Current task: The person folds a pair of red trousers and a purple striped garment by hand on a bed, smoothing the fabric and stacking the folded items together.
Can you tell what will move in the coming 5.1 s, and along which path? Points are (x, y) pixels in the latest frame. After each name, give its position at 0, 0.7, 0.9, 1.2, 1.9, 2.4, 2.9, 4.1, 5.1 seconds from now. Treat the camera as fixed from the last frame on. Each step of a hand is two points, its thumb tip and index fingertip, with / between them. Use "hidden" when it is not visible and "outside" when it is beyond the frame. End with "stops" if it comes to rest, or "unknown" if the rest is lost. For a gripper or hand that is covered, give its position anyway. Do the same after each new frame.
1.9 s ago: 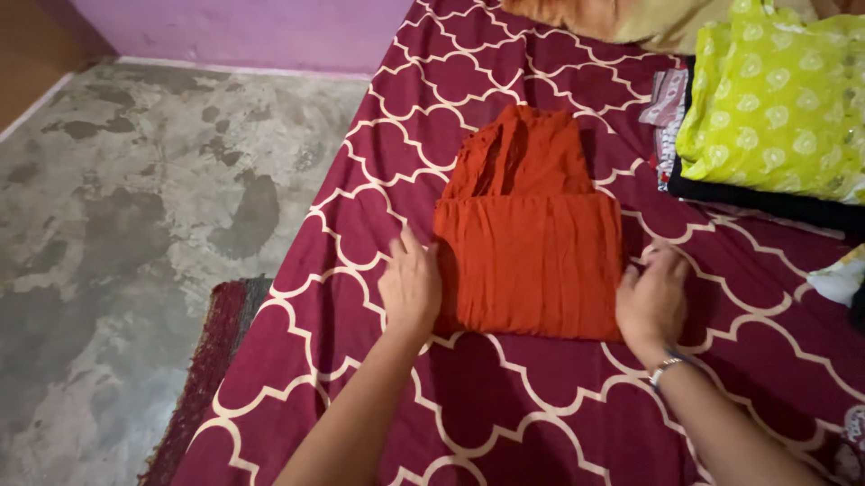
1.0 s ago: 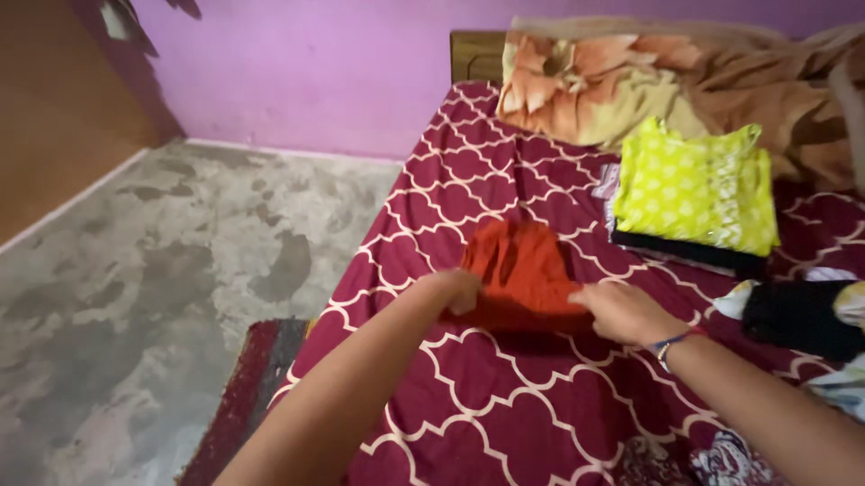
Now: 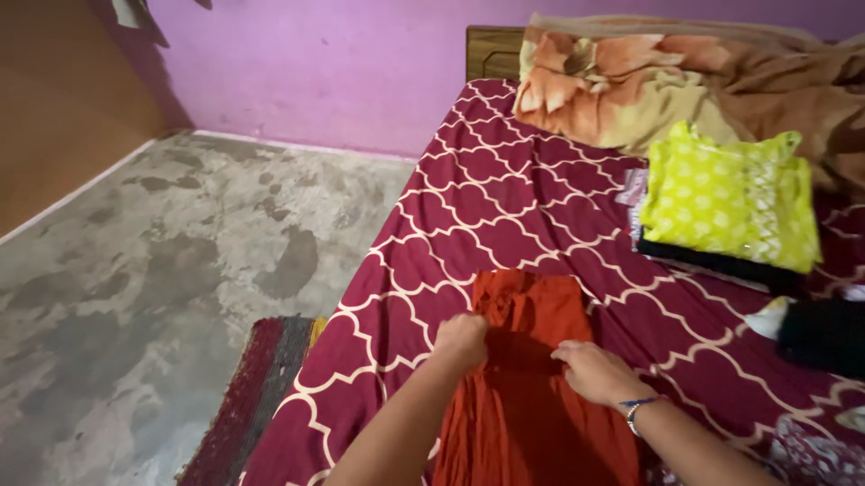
red trousers: (530, 385) (534, 363) (534, 366) (532, 370) (531, 372) (534, 375) (536, 374) (543, 438) (547, 437)
left hand: (471, 347)/(475, 340) (482, 322)/(476, 311) (473, 306)/(471, 293) (463, 301)/(467, 289) (526, 330)/(525, 297) (517, 278)/(503, 254) (495, 303)/(516, 271) (464, 470)/(475, 459) (486, 352)/(467, 360)
right hand: (574, 371)/(556, 357) (573, 309)/(574, 300) (585, 312)/(588, 302) (589, 314)/(588, 303) (530, 340)/(529, 309) (540, 287)/(547, 260) (562, 309)/(565, 271) (651, 485)/outside (596, 362)/(611, 386)

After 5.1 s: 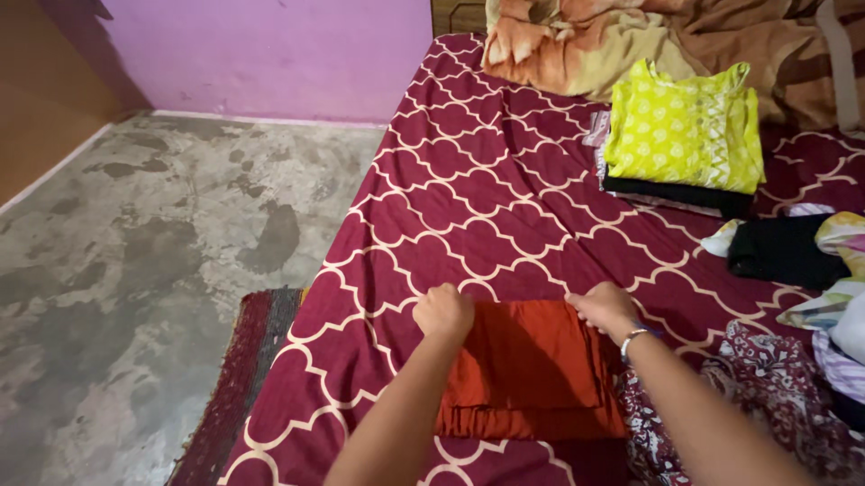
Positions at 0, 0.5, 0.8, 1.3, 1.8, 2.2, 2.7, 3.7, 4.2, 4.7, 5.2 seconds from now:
red trousers: (527, 367) (522, 363) (521, 360) (519, 362) (520, 363) (518, 359) (522, 367) (589, 245) (716, 108) (672, 144) (681, 141)
left hand: (467, 296)/(450, 306) (441, 295)/(431, 298) (434, 298)/(424, 313) (468, 393)/(445, 387) (453, 404)/(442, 407) (522, 301)/(506, 281) (499, 354)/(457, 311) (542, 206)/(524, 206) (645, 71)/(621, 69) (611, 143)/(632, 111) (628, 131)/(635, 101)
right hand: (569, 297)/(583, 317) (580, 302)/(590, 319) (580, 317)/(599, 341) (590, 387)/(601, 391) (598, 392)/(616, 401) (538, 309)/(526, 276) (555, 353)/(586, 318) (670, 223)/(662, 232) (800, 76)/(854, 30) (734, 152)/(726, 120) (743, 149)/(747, 123)

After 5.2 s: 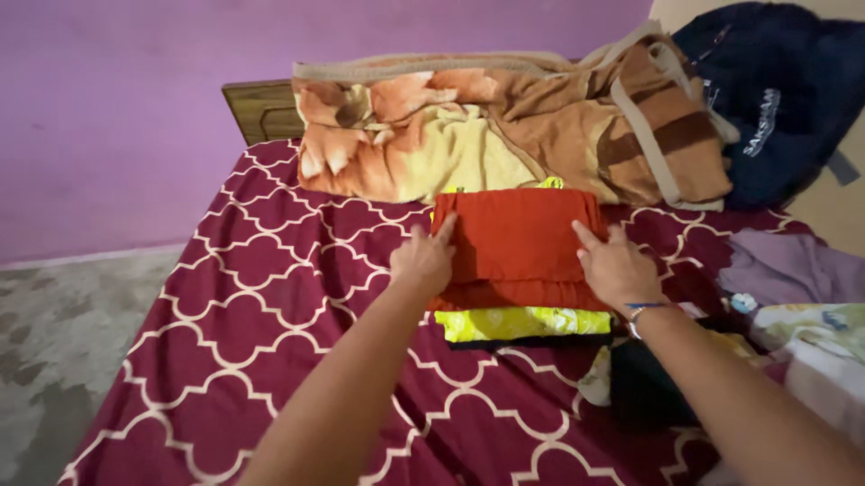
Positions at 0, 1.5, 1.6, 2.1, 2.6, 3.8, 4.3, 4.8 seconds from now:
red trousers: (518, 247) (501, 231) stops
white floral garment: (822, 371) outside outside (715, 477) outside outside outside outside
left hand: (452, 252)/(451, 213) (502, 472)/(488, 390) (531, 473)/(517, 373) outside (362, 409)/(427, 339) outside/(621, 465) (574, 471)/(536, 453) outside
right hand: (580, 254)/(576, 221) outside outside outside outside outside outside unknown

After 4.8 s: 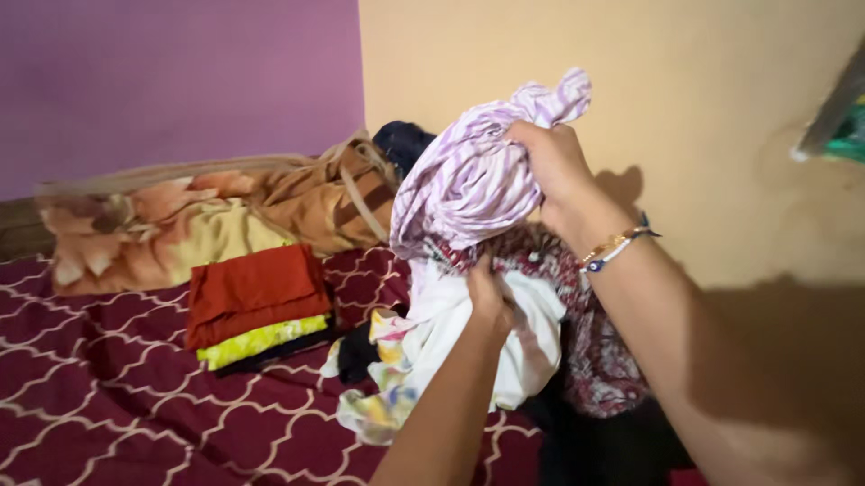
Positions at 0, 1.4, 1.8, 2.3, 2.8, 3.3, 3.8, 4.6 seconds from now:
purple striped trousers: (476, 175) outside outside (130, 461) outside outside (64, 463) (84, 451)
white floral garment: (459, 344) outside stops
maroon paisley garment: (574, 317) (554, 314) (554, 314) hidden hidden hidden hidden hidden
left hand: (494, 252)/(496, 245) outside outside outside outside (94, 432)/(99, 420) outside outside
right hand: (509, 132)/(498, 135) (140, 404)/(212, 329) outside (183, 333)/(198, 318) (245, 358)/(251, 356) (60, 413)/(110, 403) (122, 348)/(183, 343) (244, 322)/(254, 309)

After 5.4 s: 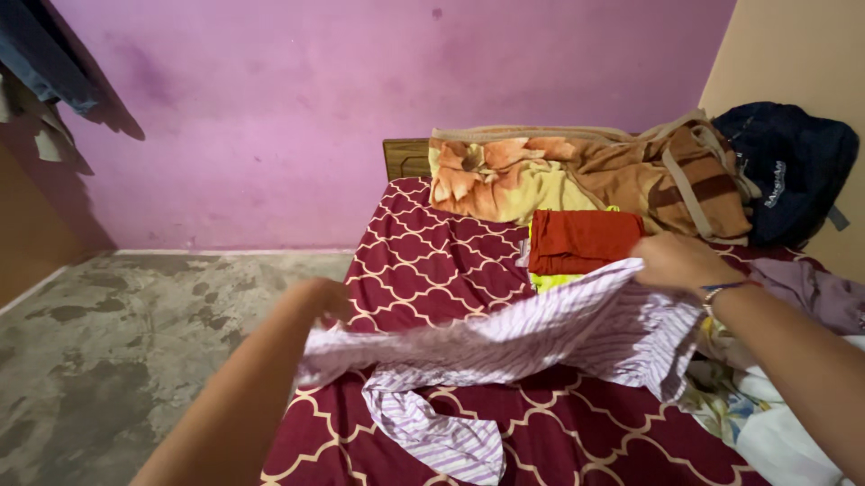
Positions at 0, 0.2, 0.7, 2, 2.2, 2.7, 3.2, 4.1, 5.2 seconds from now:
purple striped trousers: (500, 348) (507, 359) (491, 361) (482, 324) (478, 326) (483, 337) (481, 339) (481, 338) (471, 333)
left hand: (339, 324)/(334, 305) (468, 315)/(465, 273) (524, 270)/(517, 265) (495, 196)/(483, 177) (447, 206)/(435, 191) (420, 252)/(417, 249) (412, 258)/(412, 254) (428, 243)/(420, 250) (489, 243)/(501, 203)
right hand: (640, 273)/(636, 269) (572, 278)/(561, 270) (556, 275)/(552, 270) (536, 313)/(544, 307) (564, 304)/(566, 305) (594, 284)/(599, 291) (602, 284)/(598, 286) (568, 261)/(573, 267) (517, 260)/(522, 207)

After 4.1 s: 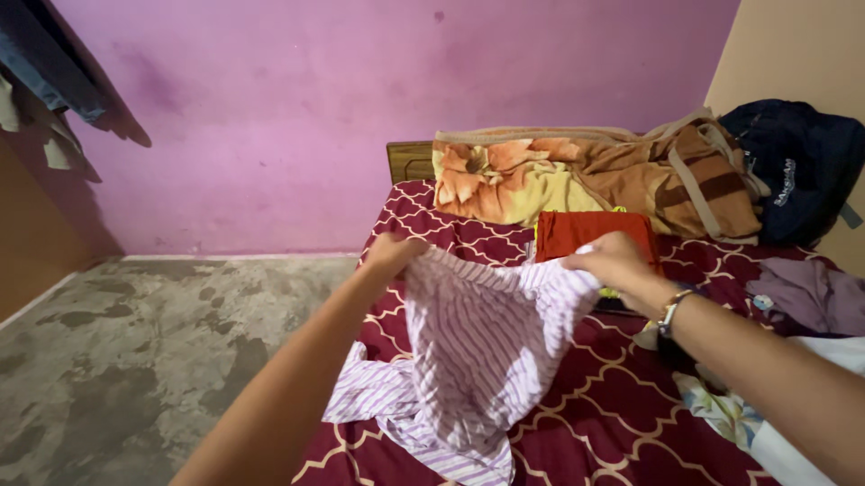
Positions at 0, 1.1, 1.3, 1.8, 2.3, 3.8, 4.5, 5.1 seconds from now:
purple striped trousers: (480, 344) (468, 341) (452, 327) (309, 227) (367, 134) (471, 204) (461, 221) (511, 310)
left hand: (424, 248)/(416, 255) (485, 249)/(497, 208) (447, 247)/(434, 222) (267, 104)/(236, 86) (243, 119)/(233, 62) (400, 132)/(408, 144) (372, 182)/(381, 166) (454, 302)/(466, 295)
right hand: (567, 265)/(573, 271) (513, 266)/(518, 211) (491, 245)/(482, 229) (336, 51)/(306, 73) outside (686, 51)/(675, 45) (653, 205)/(640, 186) (679, 288)/(657, 267)

